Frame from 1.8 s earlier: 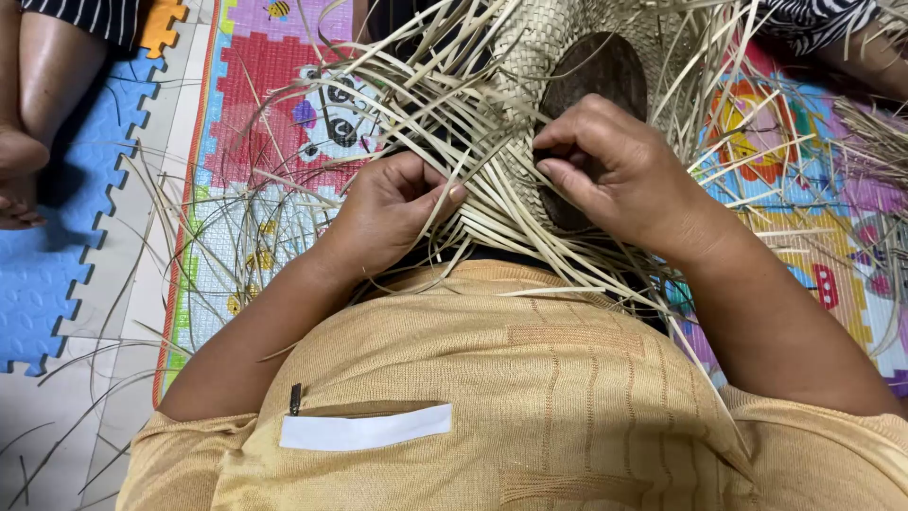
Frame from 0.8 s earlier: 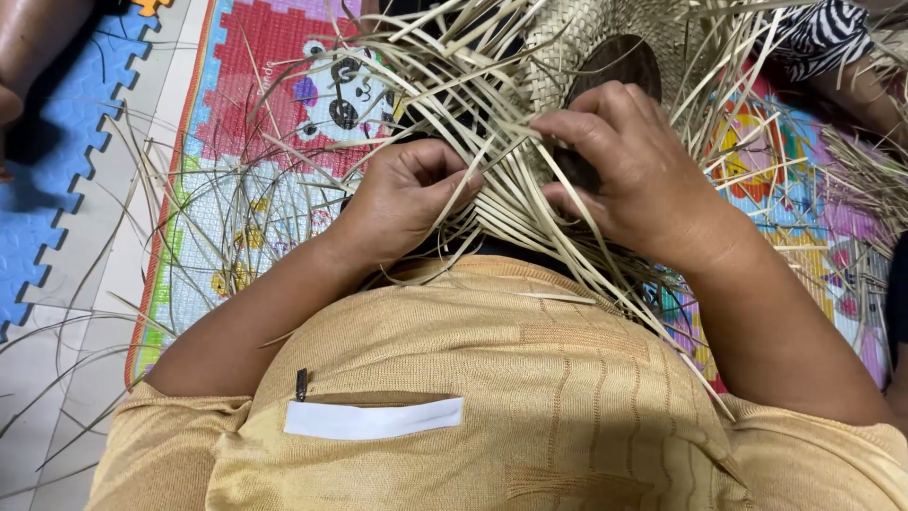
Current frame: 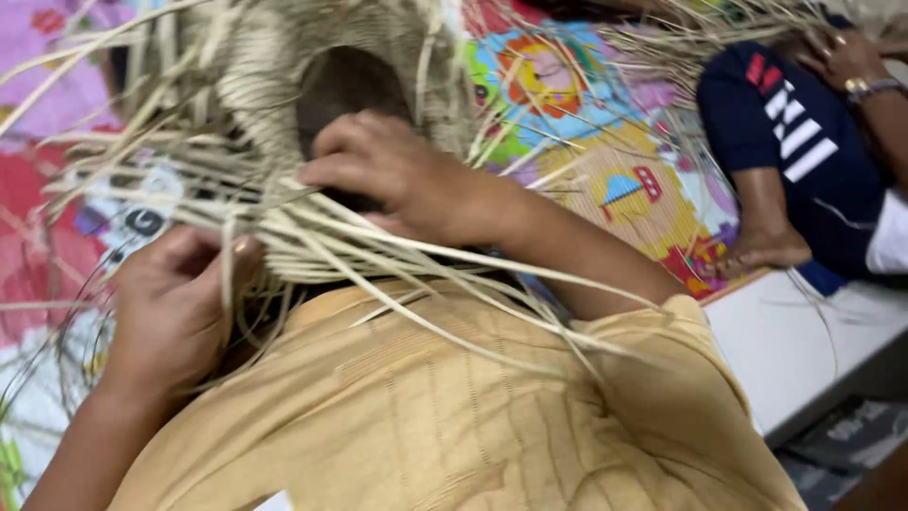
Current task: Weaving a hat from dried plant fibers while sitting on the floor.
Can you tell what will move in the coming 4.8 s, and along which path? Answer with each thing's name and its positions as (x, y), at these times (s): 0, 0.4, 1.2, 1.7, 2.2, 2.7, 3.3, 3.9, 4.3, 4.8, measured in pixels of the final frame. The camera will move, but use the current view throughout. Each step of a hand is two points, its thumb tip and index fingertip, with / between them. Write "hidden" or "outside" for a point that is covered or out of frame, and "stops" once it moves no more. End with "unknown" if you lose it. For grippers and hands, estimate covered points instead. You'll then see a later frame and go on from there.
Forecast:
partly woven straw hat on a wooden form: (319, 121) (320, 95) (322, 101) (346, 134) (339, 141) (309, 130) (263, 115) (254, 118) (271, 111) (263, 102)
left hand: (256, 243)/(252, 257) (228, 226)/(225, 244) (292, 224)/(282, 228) (282, 217)/(277, 240) (267, 212)/(260, 235) (251, 186)/(255, 176) (233, 196)/(244, 170) (242, 196)/(252, 176) (243, 198)/(252, 180) (249, 192)/(245, 227)
right hand: (347, 215)/(297, 178) (340, 243)/(282, 166) (344, 238)/(302, 198) (616, 116)/(596, 86) (481, 113)/(483, 108) (316, 196)/(306, 171) (269, 224)/(246, 185) (308, 258)/(232, 181) (256, 199)/(234, 188) (229, 197)/(216, 181)

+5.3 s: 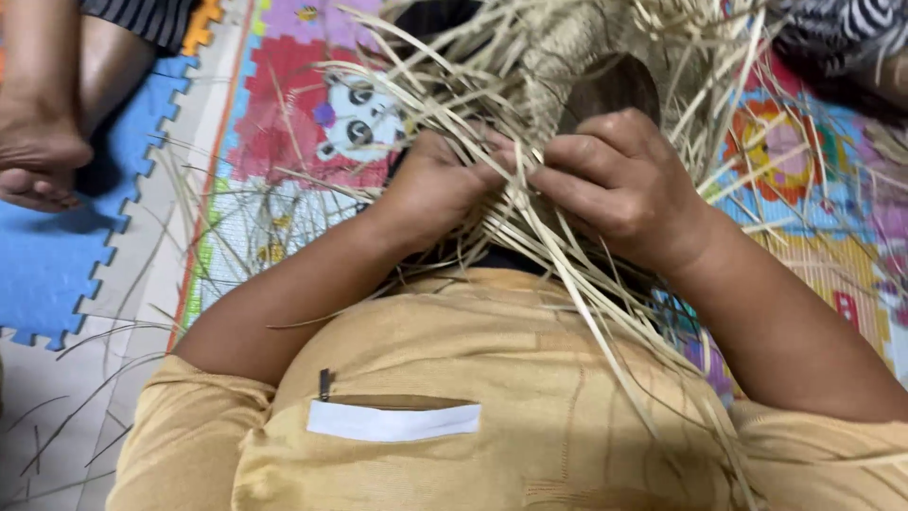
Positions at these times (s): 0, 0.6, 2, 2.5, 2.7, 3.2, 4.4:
partly woven straw hat on a wooden form: (575, 97) (579, 109) (585, 89) (592, 92) (589, 98) (603, 102) (595, 98)
left hand: (522, 159)/(520, 161) (518, 153)/(510, 154) (527, 162)/(521, 151) (524, 155)/(528, 133) (521, 157)/(514, 130) (534, 147)/(516, 137) (538, 112)/(500, 119)
right hand: (536, 192)/(531, 173) (543, 201)/(542, 185) (530, 167)/(528, 150) (514, 119)/(504, 107) (549, 118)/(549, 106) (553, 139)/(542, 124) (577, 210)/(545, 238)

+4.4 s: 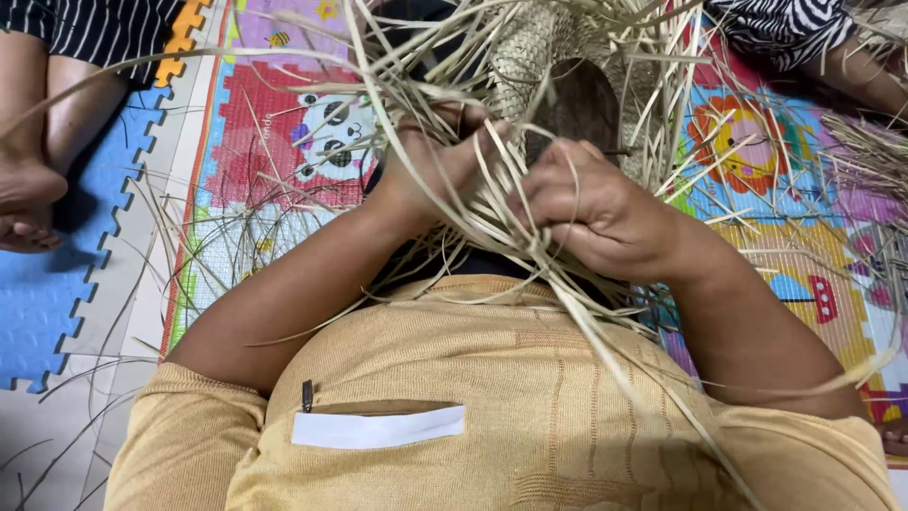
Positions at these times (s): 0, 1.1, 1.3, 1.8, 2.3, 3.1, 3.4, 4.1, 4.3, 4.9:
partly woven straw hat on a wooden form: (553, 106) (548, 113) (552, 108) (557, 125) (558, 114) (540, 120) (544, 116) (545, 111) (547, 106) (552, 93)
left hand: (502, 123)/(467, 132) (473, 202)/(466, 196) (497, 174)/(490, 178) (505, 172)/(501, 175) (482, 183)/(470, 196) (471, 189)/(464, 201) (474, 191)/(465, 205) (473, 183)/(473, 194) (471, 194)/(469, 201) (483, 180)/(488, 172)
right hand: (544, 214)/(516, 243) (550, 231)/(539, 229) (552, 226)/(542, 227) (537, 193)/(542, 194) (531, 184)/(541, 179) (504, 188)/(491, 172) (481, 198)/(470, 178) (499, 218)/(481, 200) (475, 182)/(462, 170) (486, 182)/(481, 164)

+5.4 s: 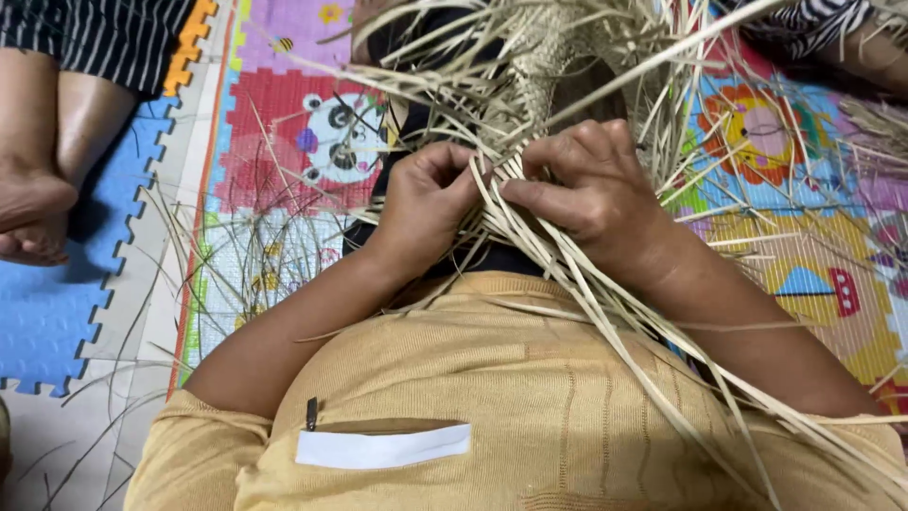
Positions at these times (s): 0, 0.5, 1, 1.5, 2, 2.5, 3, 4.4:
left hand: (495, 163)/(495, 164) (498, 169)/(493, 165) (501, 171)/(497, 164) (499, 157)/(490, 167) (505, 165)/(506, 150) (498, 161)/(487, 167) (492, 165)/(490, 156) (500, 154)/(509, 151)
right hand: (507, 204)/(506, 195) (485, 174)/(484, 149) (494, 174)/(488, 143) (510, 197)/(511, 183) (487, 166)/(491, 138) (508, 160)/(500, 149) (500, 153)/(491, 140) (508, 136)/(500, 120)

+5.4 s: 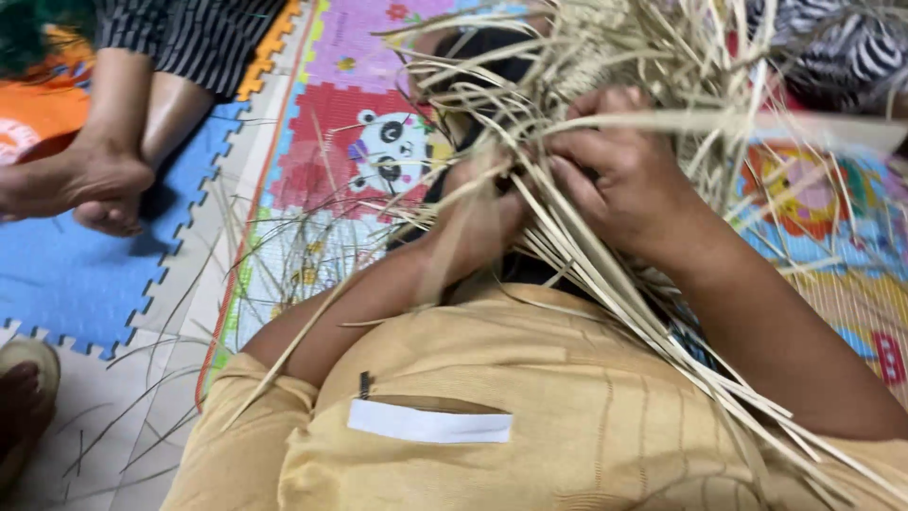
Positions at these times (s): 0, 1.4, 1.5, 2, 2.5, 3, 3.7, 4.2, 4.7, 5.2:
partly woven straw hat on a wooden form: (596, 99) (584, 108) (596, 116) (615, 136) (617, 145) (641, 144) (628, 133) (628, 142) (627, 152) (611, 158)
left hand: (535, 173)/(543, 160) (556, 181)/(574, 167) (559, 176)/(563, 178) (563, 172)/(569, 176) (553, 168)/(544, 174) (580, 156)/(575, 164) (547, 179)/(538, 176) (568, 149)/(563, 149) (499, 31)/(511, 74) (360, 29)/(401, 56)
right hand: (552, 166)/(543, 141) (568, 166)/(576, 158) (573, 163)/(581, 150) (574, 212)/(572, 198) (612, 127)/(615, 139) (586, 192)/(587, 184) (573, 199)/(574, 178) (586, 277)/(550, 273) (634, 276)/(610, 265) (739, 334)/(717, 339)

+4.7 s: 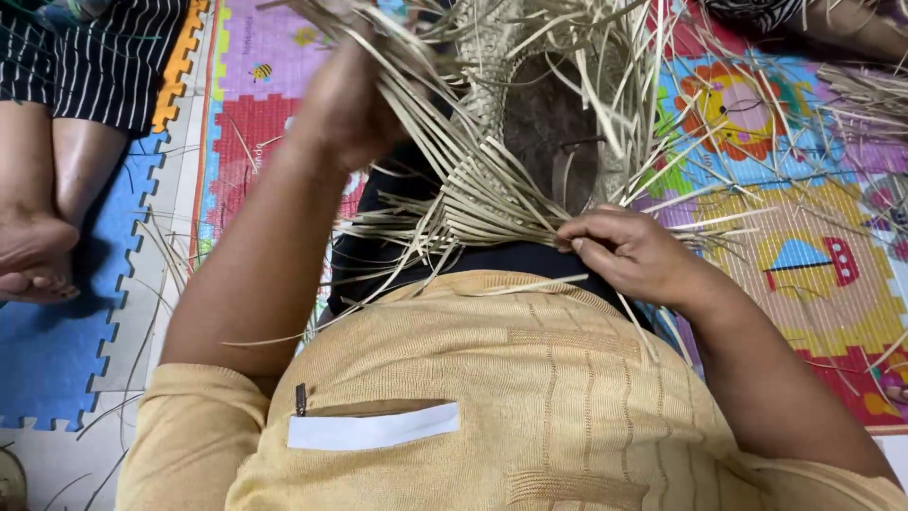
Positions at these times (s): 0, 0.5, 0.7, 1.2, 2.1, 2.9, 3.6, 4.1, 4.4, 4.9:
partly woven straw hat on a wooden form: (536, 121) (527, 128) (527, 129) (518, 124) (516, 102) (516, 117) (501, 109) (499, 108) (499, 106) (499, 98)
left hand: (379, 15)/(403, 60) (229, 41)/(287, 61) (277, 144)/(313, 150) (462, 145)/(462, 147) (478, 133)/(464, 139) (464, 130)/(462, 132) (449, 150)/(433, 146) (429, 172)/(417, 178) (426, 175)/(423, 180) (431, 178)/(428, 180)
right hand: (579, 242)/(554, 236) (697, 275)/(677, 284) (767, 248)/(744, 247) (512, 171)/(520, 166) (491, 110)/(481, 105) (363, 255)/(351, 246) (496, 138)/(487, 116) (490, 142)/(478, 115) (484, 86)/(439, 22) (496, 152)/(489, 122)

